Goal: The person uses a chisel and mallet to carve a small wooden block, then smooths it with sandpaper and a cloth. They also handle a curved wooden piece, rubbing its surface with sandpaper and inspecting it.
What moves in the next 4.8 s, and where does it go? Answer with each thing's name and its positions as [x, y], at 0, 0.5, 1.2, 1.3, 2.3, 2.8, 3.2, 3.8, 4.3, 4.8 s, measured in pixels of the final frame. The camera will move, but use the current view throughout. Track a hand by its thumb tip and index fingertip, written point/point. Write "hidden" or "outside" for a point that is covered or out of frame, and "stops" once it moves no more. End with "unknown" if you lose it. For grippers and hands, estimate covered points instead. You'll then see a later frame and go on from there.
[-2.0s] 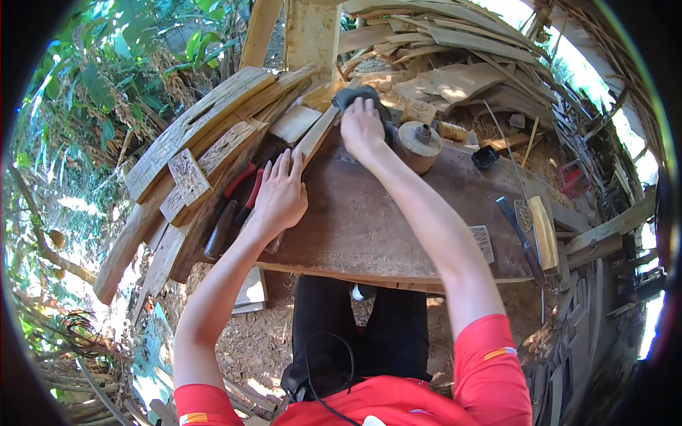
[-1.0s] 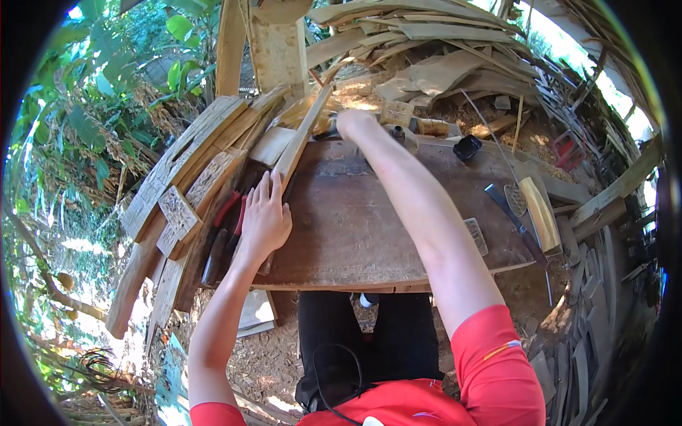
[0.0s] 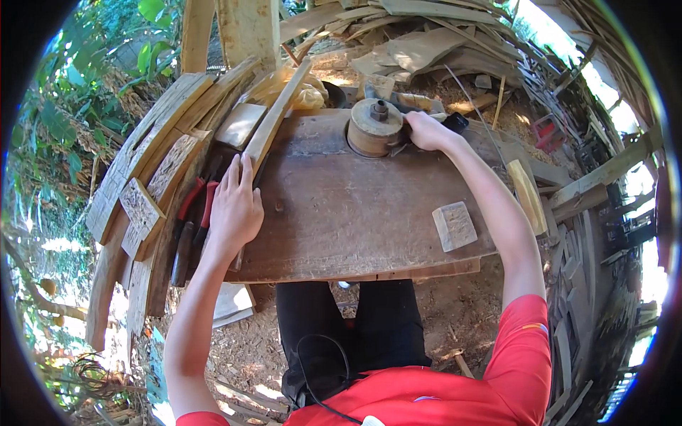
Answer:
dark grey cloth: [404, 135] [346, 109] [352, 94] [341, 103] [423, 122] [453, 166] [473, 148] [457, 133] [411, 122] [403, 92]
small black plastic tray: [455, 122] [455, 122] [455, 122] [455, 122] [455, 122] [455, 122] [455, 122] [436, 115] [399, 103] [373, 75]
left hand: [253, 190]/[242, 154] [256, 190]/[244, 153] [256, 190]/[243, 155] [252, 192]/[239, 157] [266, 181]/[256, 145] [255, 185]/[244, 151] unknown
right hand: [409, 132]/[395, 129] [365, 115]/[352, 112] [368, 94]/[353, 88] [375, 109]/[362, 107] [414, 112]/[411, 105] [467, 168]/[457, 165] [482, 154]/[473, 148] [467, 125]/[458, 121] [408, 111]/[396, 107] [382, 78]/[366, 77]

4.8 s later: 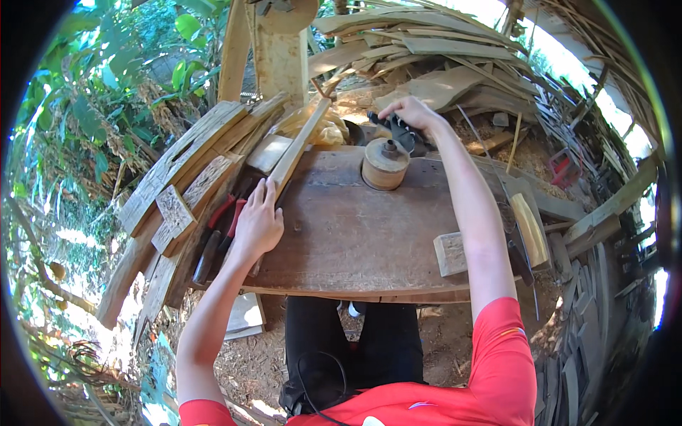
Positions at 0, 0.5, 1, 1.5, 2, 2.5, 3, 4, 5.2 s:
dark grey cloth: [402, 132] [277, 172] [398, 207] [410, 171] [404, 191] stops
small square wooden block: [451, 253] [451, 253] [451, 253] [451, 253] [451, 253] [451, 251] [374, 248] stops
round sandpaper disc: [500, 213] [500, 213] [500, 213] [500, 213] [500, 213] [500, 213] [455, 210] [357, 248] [391, 235]
small black plastic tray: [377, 117] [254, 153] [242, 167] stops
left hand: [275, 211]/[264, 178] [276, 209]/[270, 183] [270, 214]/[258, 182] [270, 213]/[258, 180] [279, 209]/[270, 178] [437, 269]/[434, 228] [374, 272]/[353, 229] [366, 273]/[329, 210] [375, 275]/[353, 230]
right hand: [385, 119]/[372, 118] [271, 144]/[261, 146] [419, 189]/[408, 193] [420, 170]/[412, 159] [497, 231]/[504, 218] [490, 228]/[503, 215] [460, 218]/[461, 215] [356, 269]/[355, 249] [389, 245]/[383, 229]

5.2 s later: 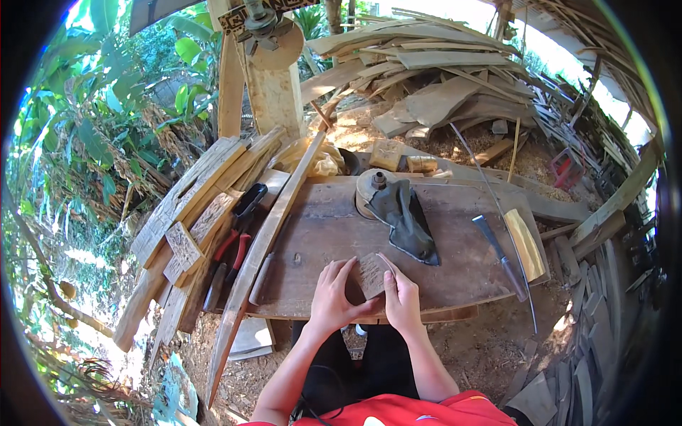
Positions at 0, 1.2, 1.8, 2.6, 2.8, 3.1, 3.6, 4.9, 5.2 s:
round sandpaper disc: [388, 264] [348, 271] [352, 264] [347, 277] [347, 273] [356, 259] [339, 285] [345, 274] [346, 270]
left hand: [375, 300]/[354, 259] [371, 296]/[353, 252] [370, 289]/[363, 260] [372, 291]/[364, 258] [371, 291]/[364, 257] [372, 290]/[365, 257] [370, 290]/[363, 258] [374, 291]/[364, 259] [370, 286]/[355, 259]
right hand: [387, 272]/[382, 257] [355, 290]/[347, 270] [358, 284]/[351, 262] [358, 289]/[347, 270] [356, 289]/[347, 269] [361, 276]/[353, 257] [352, 296]/[343, 276] [357, 287]/[348, 270] [358, 283]/[349, 266]

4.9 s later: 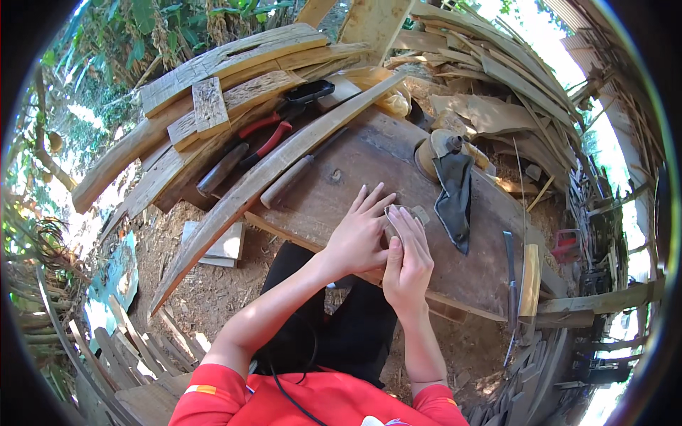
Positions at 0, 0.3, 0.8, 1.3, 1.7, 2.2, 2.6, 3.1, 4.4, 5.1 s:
round sandpaper disc: [394, 215] [397, 211] [425, 199] [422, 208] [391, 227] [399, 224] [405, 221] [391, 230] [393, 214] [408, 220]
left hand: [397, 248]/[401, 211] [399, 241]/[397, 206] [401, 227]/[392, 196] [402, 254]/[403, 183] [395, 246]/[383, 168] [396, 249]/[376, 168] [395, 245]/[372, 168] [395, 245]/[373, 169] [392, 251]/[392, 221] [396, 252]/[395, 220]
right hand: [397, 235]/[394, 212] [400, 231]/[397, 209] [426, 212]/[421, 193] [417, 225]/[416, 205] [395, 244]/[395, 223] [398, 245]/[396, 225] [411, 232]/[409, 215] [401, 242]/[398, 223] [398, 236]/[396, 213] [412, 240]/[410, 218]

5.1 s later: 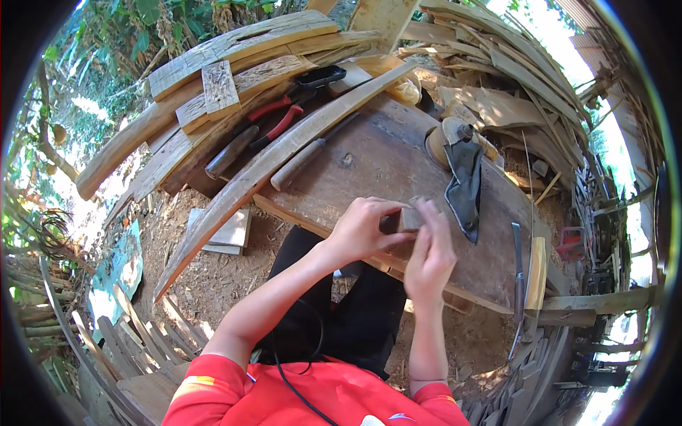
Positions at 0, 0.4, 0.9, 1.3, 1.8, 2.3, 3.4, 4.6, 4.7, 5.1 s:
dark grey cloth: [464, 184] [464, 184] [464, 184] [464, 184] [464, 184] [464, 184] [464, 184] [474, 183] [485, 183] [487, 189]
small square wooden block: [408, 219] [408, 219] [407, 220] [407, 221] [409, 220] [413, 220] [413, 218] [408, 205] stops
round sandpaper disc: [419, 207] [415, 208] [419, 207] [416, 209] [417, 203] [432, 208] [429, 208] [477, 216] [490, 225] [497, 239]
left hand: [406, 240]/[405, 208] [403, 239]/[401, 207] [401, 236]/[401, 207] [401, 237]/[401, 208] [404, 238]/[403, 208] [407, 239]/[405, 207] [410, 234]/[401, 214] [405, 204]/[392, 178] [406, 206]/[392, 177] [411, 229]/[404, 173]
right hand: [423, 227]/[421, 205] [415, 229]/[415, 207] [411, 231]/[412, 207] [410, 232]/[412, 208] [412, 228]/[414, 206] [422, 229]/[425, 204] [427, 224]/[425, 203] [472, 216]/[481, 210] [484, 218]/[494, 212] [519, 264]/[532, 260]

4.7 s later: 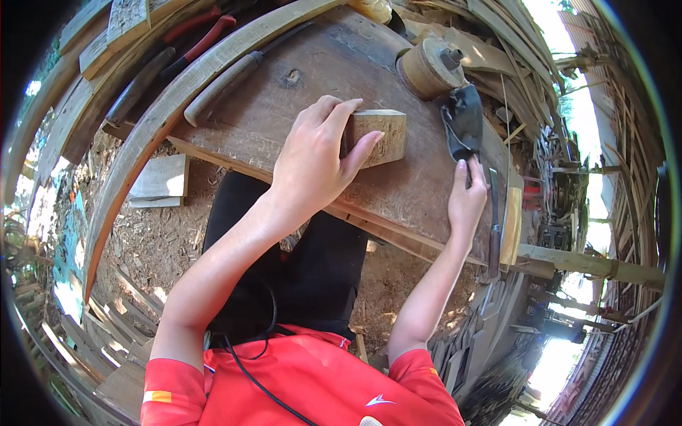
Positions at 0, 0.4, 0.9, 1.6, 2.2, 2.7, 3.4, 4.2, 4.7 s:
round sandpaper disc: [469, 168] [476, 185] stops
yellowish rectangular wooden stick: [511, 226] [511, 226] [511, 226] [511, 226] [511, 226] [511, 226] [511, 222] [539, 226] [486, 190]
left hand: [372, 137]/[353, 100] [376, 168]/[369, 95] [379, 168]/[364, 84] [225, 23]/[219, 16] [226, 28]/[222, 22] [229, 26]/[227, 21] [314, 72]/[308, 72] [343, 116]/[348, 111] [354, 116]/[369, 110]
right hand: [460, 159]/[469, 152] [495, 213]/[507, 209] [474, 209]/[488, 205] [472, 206]/[478, 201] [472, 205]/[475, 201] [472, 205]/[475, 201] [500, 221]/[511, 218] [536, 239]/[525, 236] [482, 224]/[485, 205]

